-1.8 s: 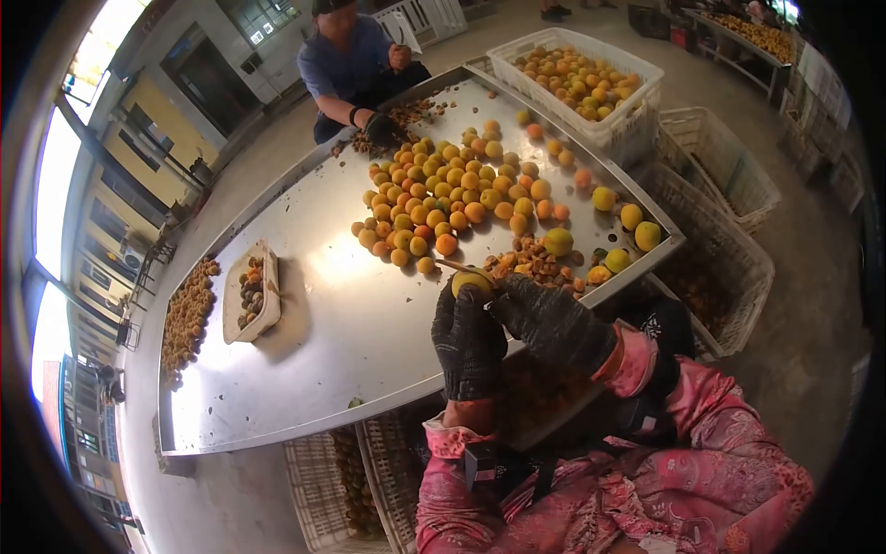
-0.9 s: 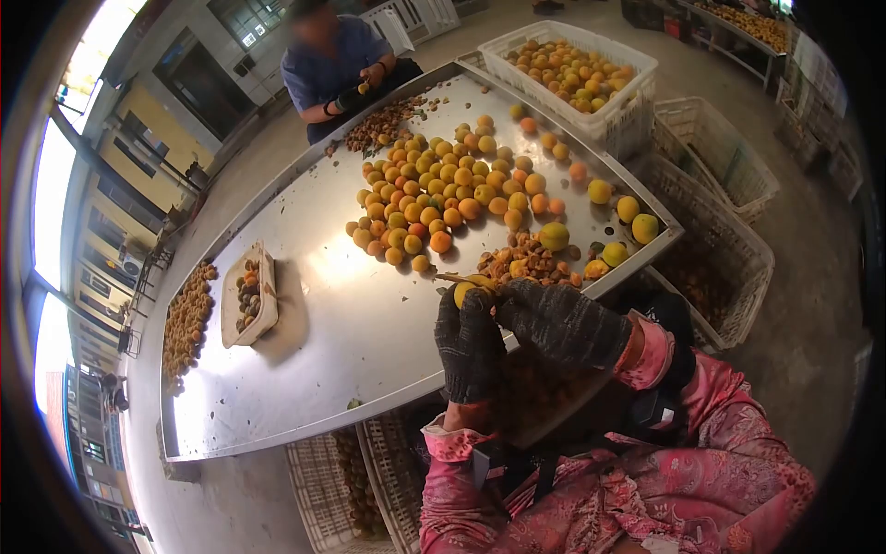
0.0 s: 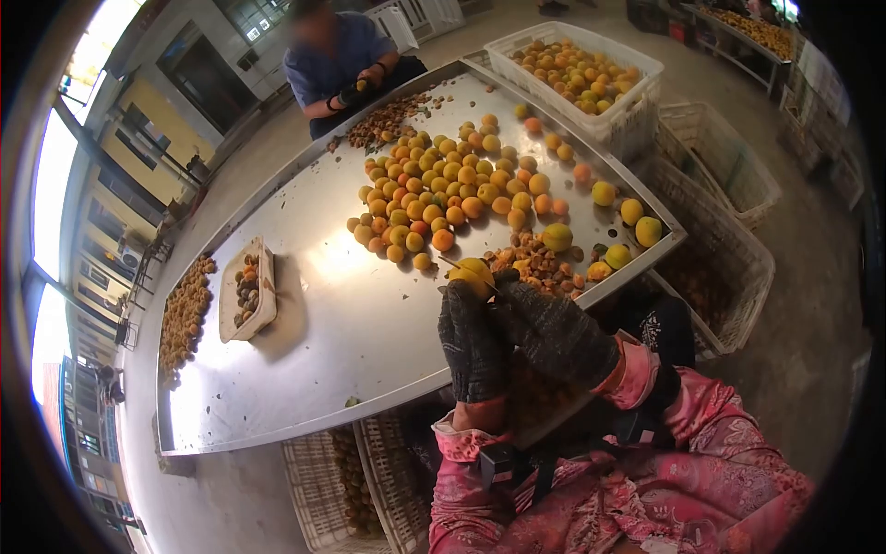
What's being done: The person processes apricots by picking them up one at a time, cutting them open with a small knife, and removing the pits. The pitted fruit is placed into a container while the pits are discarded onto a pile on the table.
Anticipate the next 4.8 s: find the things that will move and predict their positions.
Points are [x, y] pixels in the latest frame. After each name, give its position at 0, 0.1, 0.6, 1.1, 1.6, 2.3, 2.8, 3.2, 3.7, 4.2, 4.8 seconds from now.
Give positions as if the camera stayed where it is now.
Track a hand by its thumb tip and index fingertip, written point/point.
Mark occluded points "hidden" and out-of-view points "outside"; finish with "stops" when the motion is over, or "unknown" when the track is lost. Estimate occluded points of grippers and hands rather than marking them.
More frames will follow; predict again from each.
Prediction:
small curved knife: [479, 278] [478, 282] [492, 287] [494, 299] [510, 271] [485, 314] [495, 309] [492, 314] [487, 320] [523, 272] [503, 300]
yellow-green apricot: [472, 277] [474, 281] [480, 287] [469, 292] [457, 303] [467, 304] [478, 299] [472, 299] [460, 304] [493, 320] [518, 339]
left hand: [458, 283]/[485, 273] [455, 281]/[488, 276] [462, 284]/[485, 287] [472, 284]/[486, 290] [430, 290]/[461, 295] [438, 295]/[467, 292] [458, 294]/[479, 299] [478, 296]/[488, 300] [446, 299]/[466, 304] [473, 308]/[494, 306] [538, 345]/[521, 323]
right hand: [510, 328]/[498, 300] [513, 329]/[499, 299] [519, 327]/[501, 311] [504, 342]/[488, 316] [543, 327]/[521, 304] [517, 353]/[503, 335] [519, 339]/[502, 317] [502, 341]/[496, 314] [524, 355]/[508, 335] [533, 329]/[528, 296] [525, 361]/[509, 303]

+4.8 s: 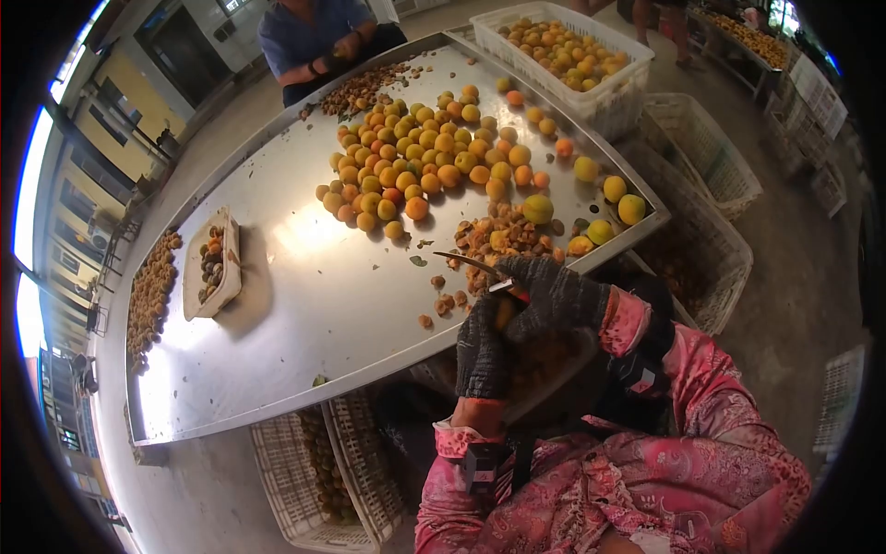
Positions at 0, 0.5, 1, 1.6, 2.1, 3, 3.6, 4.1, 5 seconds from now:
small curved knife: [485, 269] [480, 263] [469, 304] [476, 298] [479, 284] [461, 275] [463, 276] [470, 275] [465, 268]
yellow-green apricot: [501, 310] [480, 297] [448, 298] [462, 296] [471, 290] [447, 278] [451, 286] [463, 287] [460, 279]
left hand: [524, 318]/[503, 294] [460, 291]/[493, 295] [415, 295]/[456, 291] [432, 300]/[466, 303] [453, 301]/[459, 290] [439, 286]/[457, 273] [446, 290]/[452, 276] [473, 298]/[471, 280] [461, 288]/[463, 278]
right hand: [509, 335]/[490, 272] [489, 323]/[480, 279] [505, 343]/[492, 324] [507, 338]/[496, 315] [512, 322]/[493, 303] [485, 326]/[470, 299] [499, 330]/[478, 309] [502, 313]/[482, 303] [495, 307]/[479, 295]

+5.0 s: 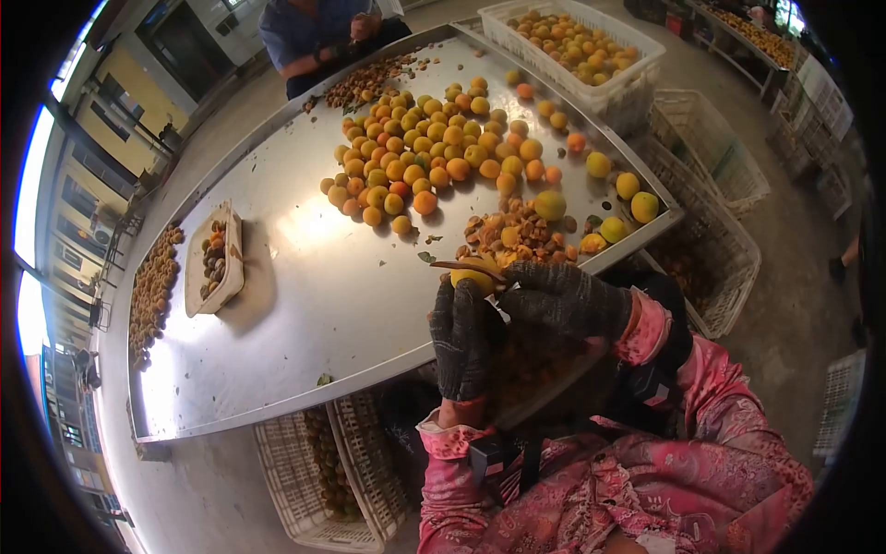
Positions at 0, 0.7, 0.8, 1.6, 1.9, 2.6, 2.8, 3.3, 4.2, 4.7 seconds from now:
small curved knife: [479, 267] [504, 275] [525, 238] [498, 278] [528, 261] [528, 266] [530, 280] [584, 229] [658, 210] [580, 183]
yellow-green apricot: [473, 278] [431, 284] [451, 294] [489, 319] [482, 324] [501, 308] [487, 307] [487, 313] [535, 315] [546, 329]
left hand: [475, 288]/[477, 277] [438, 280]/[450, 275] [439, 291]/[465, 284] [466, 311]/[483, 299] [471, 315]/[488, 304] [509, 326]/[498, 296] [470, 310]/[472, 287] [460, 310]/[493, 286] [502, 304]/[523, 289] [563, 326]/[541, 297]
right hand: [511, 308]/[494, 295] [522, 312]/[513, 286] [525, 309]/[516, 272] [501, 323]/[494, 285] [539, 321]/[518, 301] [518, 308]/[505, 290] [518, 322]/[503, 305] [562, 269]/[538, 247] [588, 235]/[582, 209] [544, 238]/[523, 216]

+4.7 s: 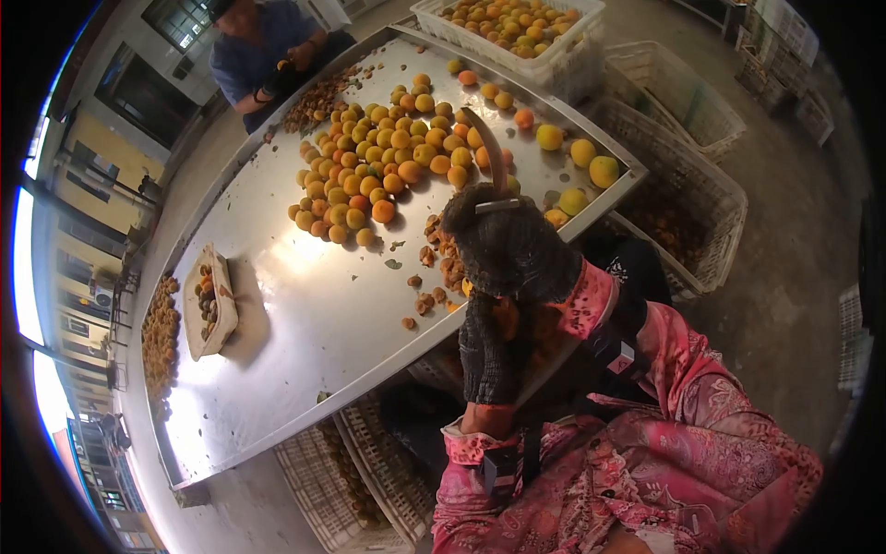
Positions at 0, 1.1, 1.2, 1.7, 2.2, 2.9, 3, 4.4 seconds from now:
small curved knife: [497, 169] [480, 339] [518, 255] [528, 180] [536, 187] [476, 382] [496, 325] [496, 190]
left hand: [523, 313]/[494, 287] [492, 294]/[503, 288] [477, 290]/[500, 285] [517, 313]/[508, 302] [511, 308]/[504, 302] [510, 311]/[511, 294] [498, 304]/[507, 290] [451, 308]/[449, 296]
right hand: [467, 234]/[445, 216] [460, 323]/[443, 310] [470, 293]/[457, 273] [502, 220]/[488, 215] [488, 249]/[482, 226] [467, 358]/[456, 349] [466, 359]/[455, 350] [500, 220]/[494, 217]

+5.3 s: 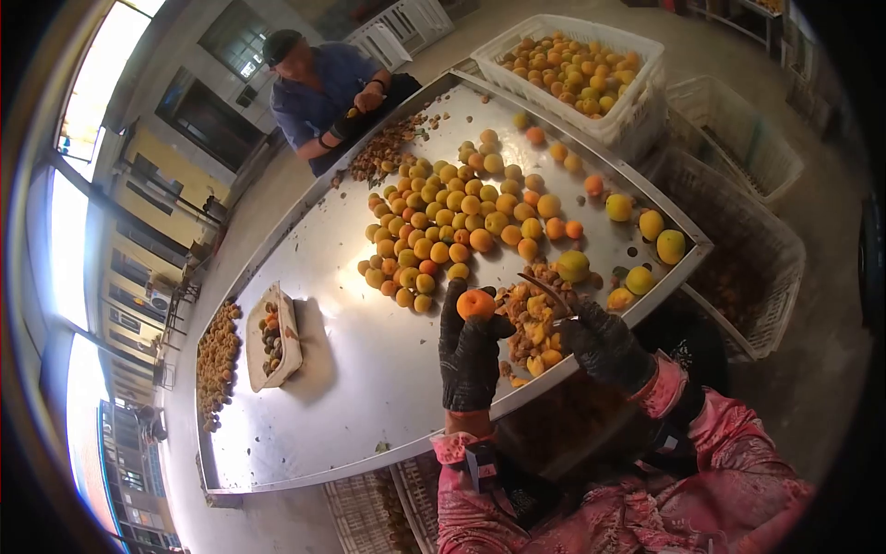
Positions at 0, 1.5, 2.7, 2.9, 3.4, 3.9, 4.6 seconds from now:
small curved knife: [556, 298] [497, 385] [498, 393] [506, 401] [551, 381] [645, 286] [553, 298]
orange-red apricot: [475, 306] [493, 378] [515, 400] [508, 399] [483, 401] [533, 408] [538, 389]
left hand: [472, 315]/[466, 284] [469, 403]/[469, 367] [488, 392]/[513, 382] [476, 391]/[503, 378] [451, 400]/[487, 380] [520, 402]/[534, 386] [511, 372]/[541, 355]
right hand: [571, 350]/[560, 329] [536, 435]/[515, 415] [512, 428]/[504, 394] [514, 426]/[513, 397] [548, 402]/[547, 383] [583, 326]/[577, 309] [513, 347]/[508, 322]

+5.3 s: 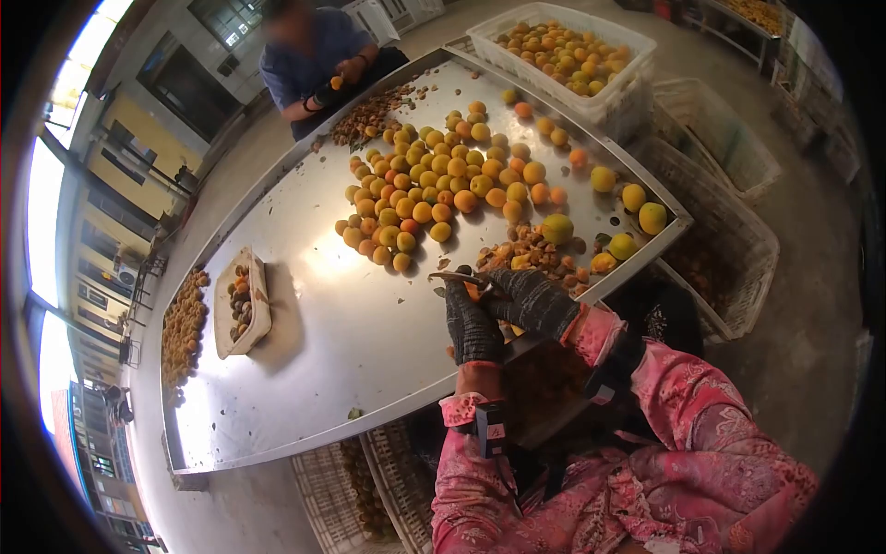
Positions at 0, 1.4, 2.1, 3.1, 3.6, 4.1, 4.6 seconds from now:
small curved knife: [468, 280] [523, 237] [515, 255] [516, 335] [514, 338] [509, 338] [508, 329]
yellow apricot: [440, 231] [450, 238] [502, 304] [492, 340] [491, 351] [497, 351] [500, 339]
left hand: [450, 280]/[468, 271] [434, 240]/[453, 234] [480, 310]/[495, 287] [471, 349]/[485, 322] [463, 359]/[490, 328] [477, 357]/[490, 326] [497, 344]/[499, 318]
right hand: [485, 305]/[484, 282] [535, 272]/[531, 259] [529, 300]/[522, 271] [544, 377]/[546, 345] [546, 379]/[547, 357] [542, 381]/[538, 356] [541, 375]/[531, 345]

